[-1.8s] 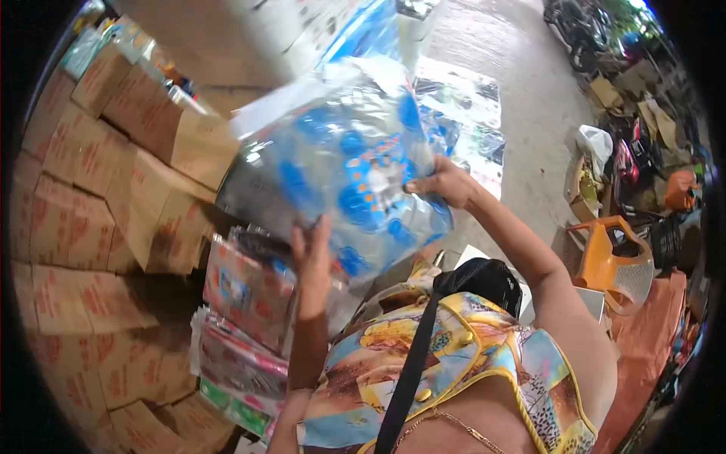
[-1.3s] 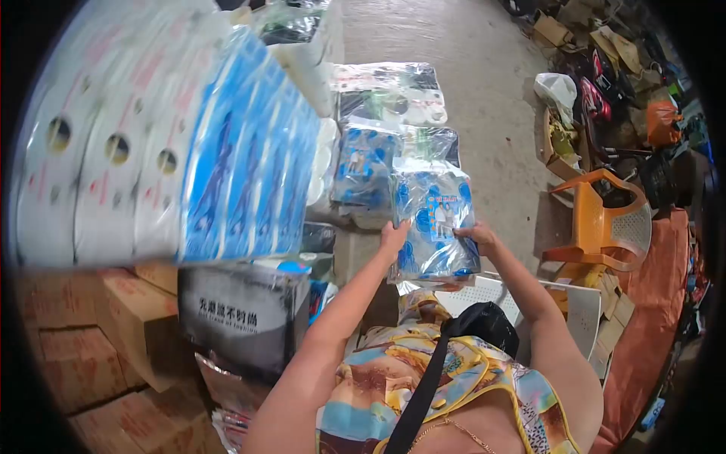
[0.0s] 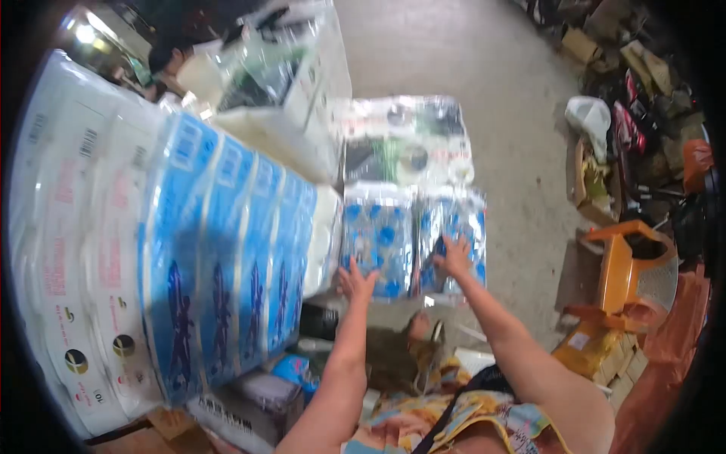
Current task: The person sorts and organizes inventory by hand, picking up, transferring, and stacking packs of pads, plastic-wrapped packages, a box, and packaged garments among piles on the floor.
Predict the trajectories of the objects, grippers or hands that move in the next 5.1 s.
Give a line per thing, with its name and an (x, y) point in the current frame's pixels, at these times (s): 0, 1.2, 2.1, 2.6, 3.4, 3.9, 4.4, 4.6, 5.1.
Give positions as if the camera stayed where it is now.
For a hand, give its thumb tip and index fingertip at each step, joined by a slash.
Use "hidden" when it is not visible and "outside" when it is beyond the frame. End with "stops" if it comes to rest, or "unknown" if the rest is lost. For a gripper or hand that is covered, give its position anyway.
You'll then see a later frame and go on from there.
pink-dotted packaged garments: outside outside outside outside outside (399, 388) (396, 292) (377, 258) (375, 253)
left hand: (375, 274)/(350, 259) outside outside outside outside (375, 404)/(366, 391) (373, 299)/(358, 289) (355, 272)/(330, 260) (370, 327)/(349, 315)
right hand: (436, 261)/(445, 237) outside outside outside outside (427, 400)/(424, 390) (419, 301)/(418, 291) (401, 267)/(409, 249) (388, 292)/(396, 258)

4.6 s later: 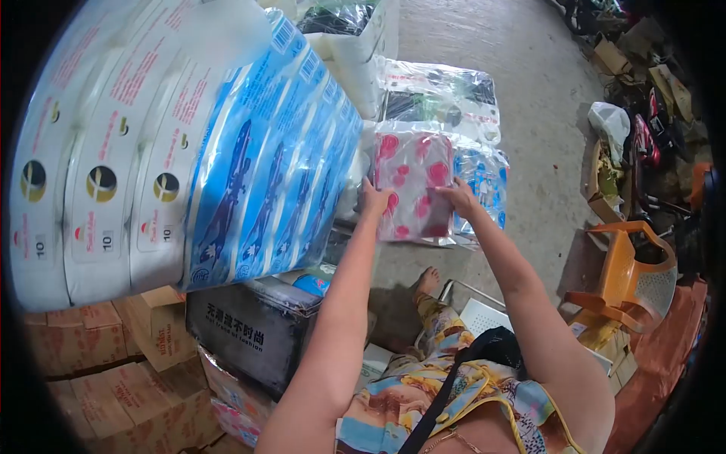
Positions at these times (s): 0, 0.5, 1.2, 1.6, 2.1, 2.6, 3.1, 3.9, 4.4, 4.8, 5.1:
orange-dotted packaged garments: (234, 388) (234, 388) (234, 388) (234, 388) (234, 388) (234, 388) (234, 388) (234, 388) (236, 392) (230, 419) (234, 413)
left hand: (393, 192)/(370, 180) (398, 249)/(380, 237) (396, 297)/(383, 289) (404, 290)/(392, 282) (398, 291)/(386, 282) (408, 296)/(394, 286) (365, 378)/(359, 352) (262, 427)/(249, 423) (269, 421)/(253, 418) (244, 450)/(235, 443) (257, 434)/(254, 421)
right hand: (436, 192)/(443, 182) (420, 217)/(430, 187) (381, 186)/(385, 162) (432, 185)/(455, 172) (446, 190)/(468, 177) (464, 219)/(491, 201) (339, 329)/(335, 313) (237, 406)/(239, 388) (242, 405)/(245, 398) (237, 436)/(230, 426) outside/(241, 443)

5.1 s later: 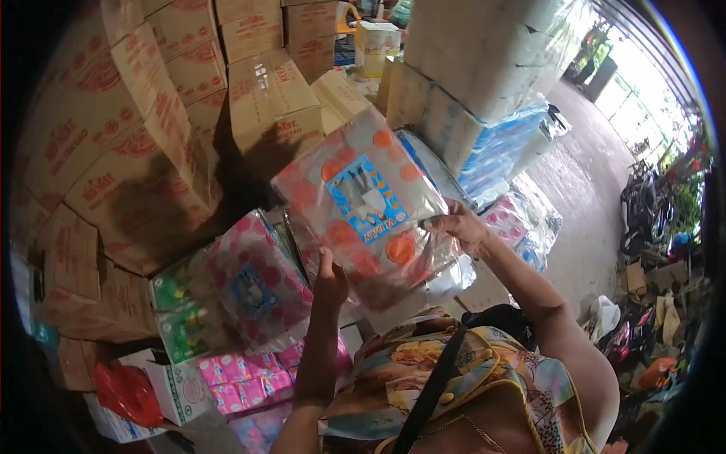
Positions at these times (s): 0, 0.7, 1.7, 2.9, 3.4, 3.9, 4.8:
orange-dotted packaged garments: (365, 210) (479, 214) (521, 280) (535, 251) stops
left hand: (335, 256)/(337, 246) (489, 210)/(473, 192) (529, 261)/(520, 254) (525, 242)/(518, 232) (504, 209)/(495, 194) (248, 259)/(232, 260) (230, 280)/(226, 285)
right hand: (428, 227)/(419, 212) (522, 226)/(518, 214) (541, 280)/(540, 280) (535, 242)/(540, 243) (494, 211)/(488, 204) (340, 231)/(337, 230) (275, 264)/(283, 266)

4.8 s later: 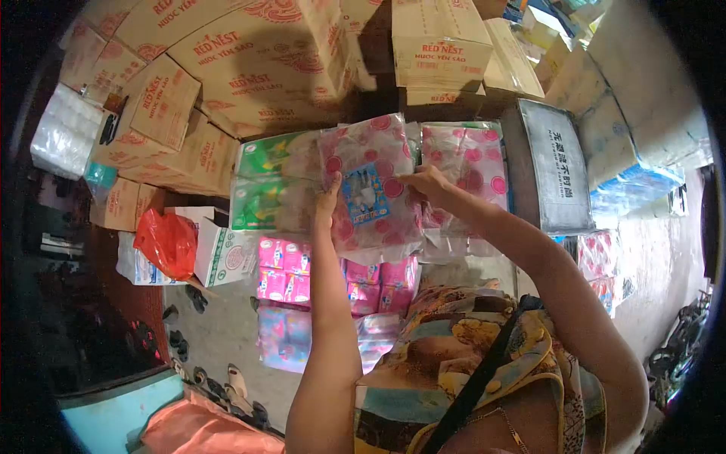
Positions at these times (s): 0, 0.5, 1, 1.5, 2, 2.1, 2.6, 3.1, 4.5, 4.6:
pink-dotted garment packs with blue label: (370, 187) (365, 191) (441, 164) (602, 229) (578, 304) (587, 298) (605, 256) stops
left hand: (339, 173)/(329, 176) (331, 174)/(331, 174) (359, 189)/(358, 176) (583, 235)/(583, 220) (579, 289)/(575, 279) (588, 281)/(585, 272) (599, 251)/(601, 237) (548, 281)/(545, 268) (381, 334)/(335, 340) (378, 332)/(334, 338)
right hand: (398, 179)/(404, 184) (387, 200)/(381, 186) (501, 182)/(489, 168) (616, 266)/(615, 258) (588, 316)/(587, 315) (598, 311)/(597, 308) (600, 278)/(605, 279) (594, 263)/(588, 258) (461, 224)/(436, 192) (458, 219)/(433, 193)

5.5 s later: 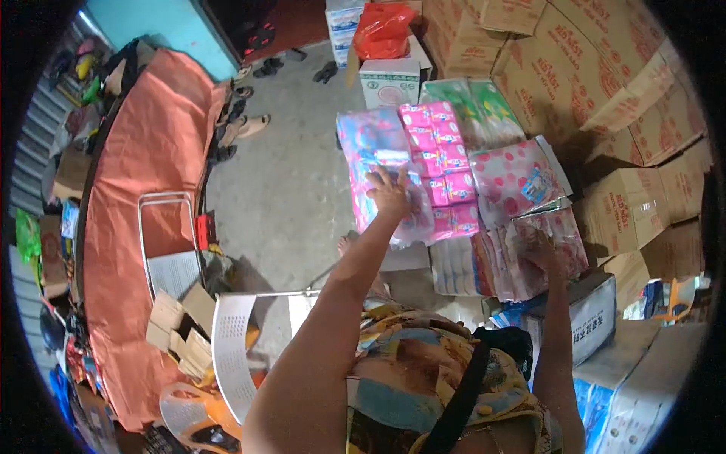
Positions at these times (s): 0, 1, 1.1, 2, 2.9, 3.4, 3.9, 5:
pink-dotted garment packs with tilted blue label: (516, 179) (516, 179) (516, 179) (516, 179) (516, 179) (525, 189) (525, 179) (437, 179)
left hand: (417, 207)/(402, 167) (383, 169)/(387, 167) (387, 169)/(390, 167) (402, 162)/(402, 162) (491, 163)/(501, 156) (515, 177)/(513, 163) (518, 162)/(517, 167) (430, 152)/(442, 160)
right hand: (526, 255)/(537, 229) (375, 209)/(400, 180) (378, 209)/(401, 180) (381, 199)/(409, 177) (394, 178)/(406, 182) (396, 175)/(411, 179) (397, 175)/(413, 180) (422, 190)/(438, 202)

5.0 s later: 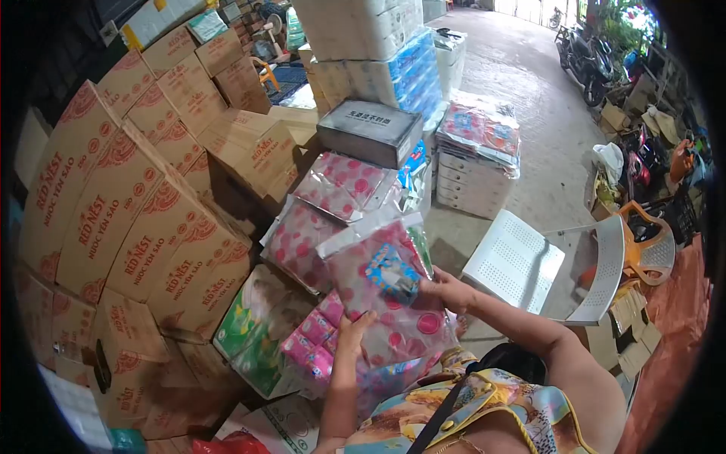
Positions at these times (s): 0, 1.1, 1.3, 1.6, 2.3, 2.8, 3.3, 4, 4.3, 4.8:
pink-dotted garment packs with tilted blue label: (388, 289) (413, 290) (425, 277) (432, 261) (505, 190) (508, 161) (497, 133) stops
left hand: (371, 313)/(364, 304) (381, 304)/(378, 293) (409, 328)/(402, 310) (416, 314)/(408, 297) (494, 193)/(489, 188) (499, 159)/(497, 156) (480, 160)/(471, 154) (427, 216)/(418, 214) (374, 250)/(373, 250) (367, 284)/(368, 284)
right hand: (422, 277)/(410, 267) (451, 303)/(451, 299) (463, 294)/(462, 288) (472, 289)/(468, 272) (524, 209)/(524, 201) (526, 170)/(525, 163) (524, 175)/(534, 168) (445, 203)/(443, 205) (378, 206)/(379, 215) (442, 248)/(447, 227)

